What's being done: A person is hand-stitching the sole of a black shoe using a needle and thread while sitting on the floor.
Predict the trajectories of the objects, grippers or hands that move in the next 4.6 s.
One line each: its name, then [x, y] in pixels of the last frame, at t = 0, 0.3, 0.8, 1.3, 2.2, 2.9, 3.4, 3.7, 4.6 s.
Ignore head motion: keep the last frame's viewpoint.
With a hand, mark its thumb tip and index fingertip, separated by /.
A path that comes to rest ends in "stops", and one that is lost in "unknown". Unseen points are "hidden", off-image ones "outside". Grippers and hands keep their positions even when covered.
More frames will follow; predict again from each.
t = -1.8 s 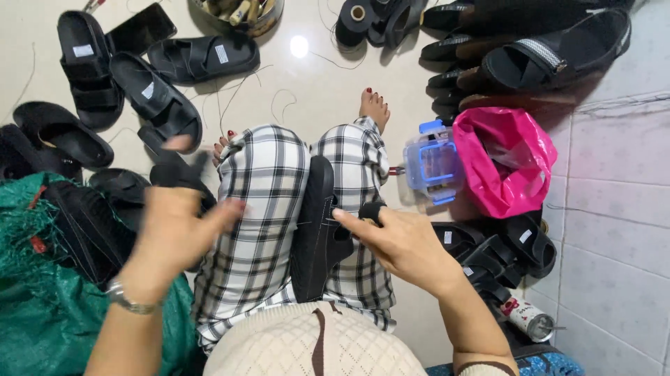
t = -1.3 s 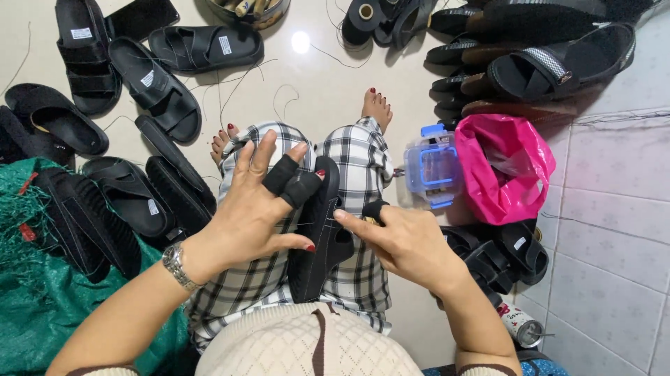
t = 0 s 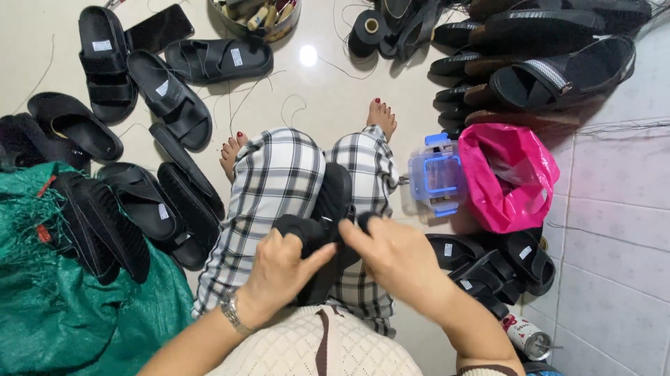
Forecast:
wooden-handled stitching awl: hidden [409, 274] [377, 237] [486, 212] [376, 216] [375, 225] [374, 227] hidden hidden
black stitching thread: [326, 219] [320, 224] [343, 224] [340, 219] hidden [316, 223] hidden hidden [328, 214]
left hand: [329, 250]/[309, 247] [318, 247]/[298, 201] [336, 246]/[327, 204] [188, 189]/[163, 208] [311, 257]/[287, 272] [311, 249]/[319, 171] [320, 248]/[329, 179] [325, 250]/[314, 205] [336, 242]/[302, 241]
right hand: [368, 246]/[345, 222] [378, 275]/[386, 229] [357, 234]/[362, 231] [475, 193]/[481, 184] [353, 208]/[355, 212] [367, 235]/[346, 214] [374, 241]/[345, 214] [369, 248]/[342, 217] [364, 228]/[345, 215]

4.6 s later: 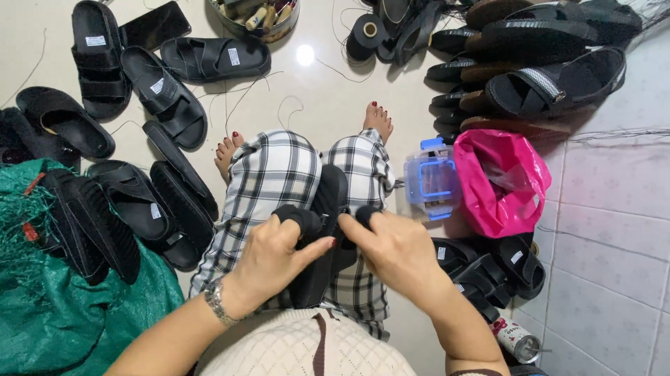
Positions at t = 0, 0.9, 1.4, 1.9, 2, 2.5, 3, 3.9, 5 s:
wooden-handled stitching awl: hidden [377, 238] [494, 219] [389, 231] [388, 220] [397, 205] [375, 220] hidden hidden
black stitching thread: [325, 215] [341, 221] [335, 216] [334, 217] [336, 218] [338, 219] [315, 220] hidden [351, 223]
left hand: [332, 243]/[298, 242] [326, 241]/[318, 200] [190, 191]/[175, 202] [298, 290]/[327, 273] [315, 249]/[331, 207] [279, 273]/[249, 288] [309, 243]/[311, 173] [323, 238]/[324, 180] [332, 237]/[317, 199]
right hand: [360, 229]/[341, 216] [360, 231]/[357, 226] [486, 200]/[491, 189] [367, 244]/[365, 243] [371, 223]/[370, 227] [373, 197]/[370, 198] [367, 230]/[347, 208] [357, 226]/[337, 207] [416, 263]/[392, 242]

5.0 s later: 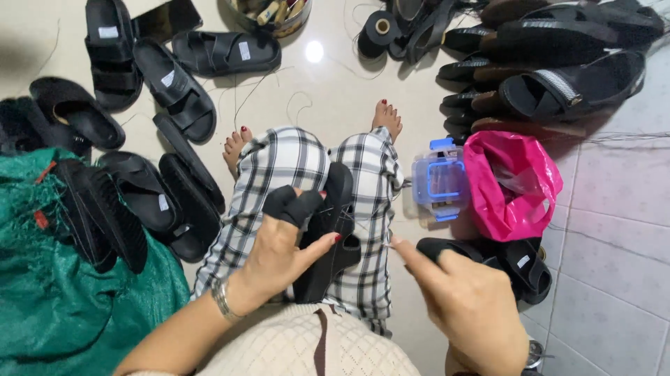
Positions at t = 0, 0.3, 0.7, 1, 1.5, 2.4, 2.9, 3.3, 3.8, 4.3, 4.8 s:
wooden-handled stitching awl: hidden [383, 230] [410, 236] [366, 232] [384, 219] [388, 205] [379, 208] hidden hidden hidden hidden
black stitching thread: [354, 221] [343, 214] [330, 212] [329, 209] [344, 206] [343, 211] [320, 209] [321, 207] [322, 207] [322, 206] [327, 206]
left hand: [334, 235]/[320, 195] [326, 242]/[306, 183] [329, 239]/[316, 189] [315, 222]/[307, 215] [307, 221]/[308, 196] [304, 253]/[283, 270] [310, 234]/[311, 166] [319, 240]/[325, 180] [327, 238]/[321, 184] [310, 228]/[301, 219] [329, 241]/[317, 221]
right hand: [419, 264]/[395, 242] [356, 233]/[354, 226] [395, 251]/[391, 250] [372, 223]/[359, 214] [361, 214]/[360, 178] [366, 202]/[366, 204] [376, 220]/[349, 198] [387, 217]/[354, 198] [374, 215]/[350, 194] [361, 200]/[361, 196] [366, 205]/[355, 203]

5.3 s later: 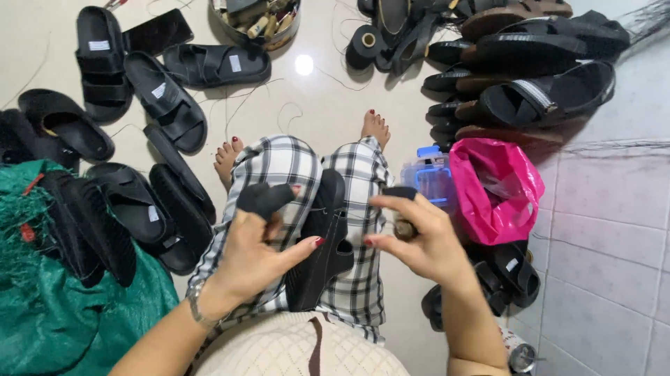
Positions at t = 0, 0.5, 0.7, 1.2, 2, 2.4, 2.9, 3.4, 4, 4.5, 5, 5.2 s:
wooden-handled stitching awl: [404, 229] [387, 229] [362, 220] [381, 215] [393, 182] [373, 219] [372, 223] [371, 216] hidden hidden hidden [413, 253]
black stitching thread: [327, 212] [334, 210] [325, 208] [338, 209] [343, 211] [318, 207] hidden hidden hidden hidden [326, 216] [328, 213]
left hand: [312, 243]/[296, 189] [317, 237]/[311, 204] [302, 226]/[303, 217] [307, 234]/[274, 240] [297, 267]/[284, 278] [221, 190]/[185, 147] [320, 242]/[321, 184] [323, 241]/[327, 175] [323, 234]/[328, 172] [300, 254]/[311, 241] [334, 239]/[302, 239] [316, 241]/[308, 203]
right hand: [367, 244]/[374, 201] [386, 231]/[369, 214] [369, 213]/[364, 210] [357, 223]/[360, 208] [366, 177]/[373, 180] [367, 229]/[343, 206] [372, 236]/[344, 208] [364, 225]/[342, 205] [358, 218]/[337, 203] [350, 219]/[354, 211] [372, 233]/[341, 215] [393, 261]/[391, 220]

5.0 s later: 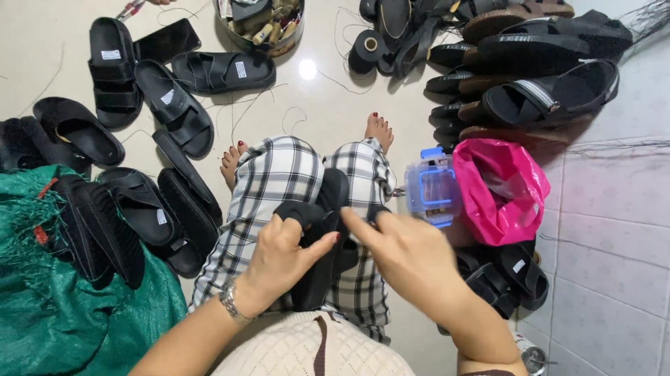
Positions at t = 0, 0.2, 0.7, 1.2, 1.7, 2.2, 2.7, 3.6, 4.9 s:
wooden-handled stitching awl: hidden [416, 251] [415, 249] [369, 214] [469, 235] [387, 240] [381, 244] [380, 237] [409, 248]
red thread snips: [398, 192] [398, 192] [398, 192] [398, 192] [398, 192] [398, 192] [398, 192] [398, 192] [402, 205]
black stitching thread: [328, 214] [329, 211] [336, 211] [341, 205] [334, 207] [342, 213] [329, 223] hidden hidden
left hand: [335, 238]/[303, 237] [318, 239]/[309, 201] [329, 239]/[320, 199] [321, 232]/[317, 210] [219, 190]/[205, 198] [325, 224]/[332, 219] [308, 254]/[289, 270] [247, 198]/[239, 168] [359, 219]/[354, 216]
right hand: [373, 231]/[342, 213] [393, 260]/[392, 219] [391, 259]/[381, 264] [374, 200]/[367, 192] [441, 222]/[450, 187] [347, 222]/[345, 225] [347, 223]/[347, 228] [378, 243]/[378, 244] [402, 209]/[400, 198]

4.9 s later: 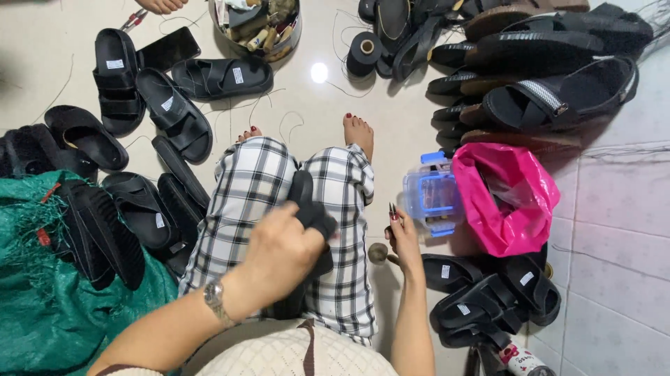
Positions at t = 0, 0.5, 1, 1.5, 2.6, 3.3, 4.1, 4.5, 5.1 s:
black slide sandal: [298, 238] [298, 238] [298, 238] [298, 238] [298, 238] [320, 222] [285, 212] [299, 215] [311, 181]
wooden-handled stitching awl: [394, 259] [394, 259] [394, 259] [394, 259] [394, 259] [394, 259] [383, 252] [391, 267] [222, 275]
red thread snips: [394, 216] [327, 225] [309, 226] [308, 216] hidden [396, 217] [401, 200] stops
left hand: [325, 235]/[319, 232] [367, 303]/[370, 300] [361, 310]/[362, 310] [371, 347]/[363, 332] [303, 208]/[275, 229] [319, 297]/[285, 251] [272, 259]/[243, 259] [286, 266]/[271, 255] [324, 234]/[315, 209]
right hand: [394, 220]/[393, 209] [337, 232]/[336, 210] [328, 229]/[322, 211] [326, 217]/[325, 203] [338, 193]/[342, 204] [394, 220]/[402, 210] [388, 253]/[395, 245] [415, 236]/[420, 224] [329, 229]/[327, 192]

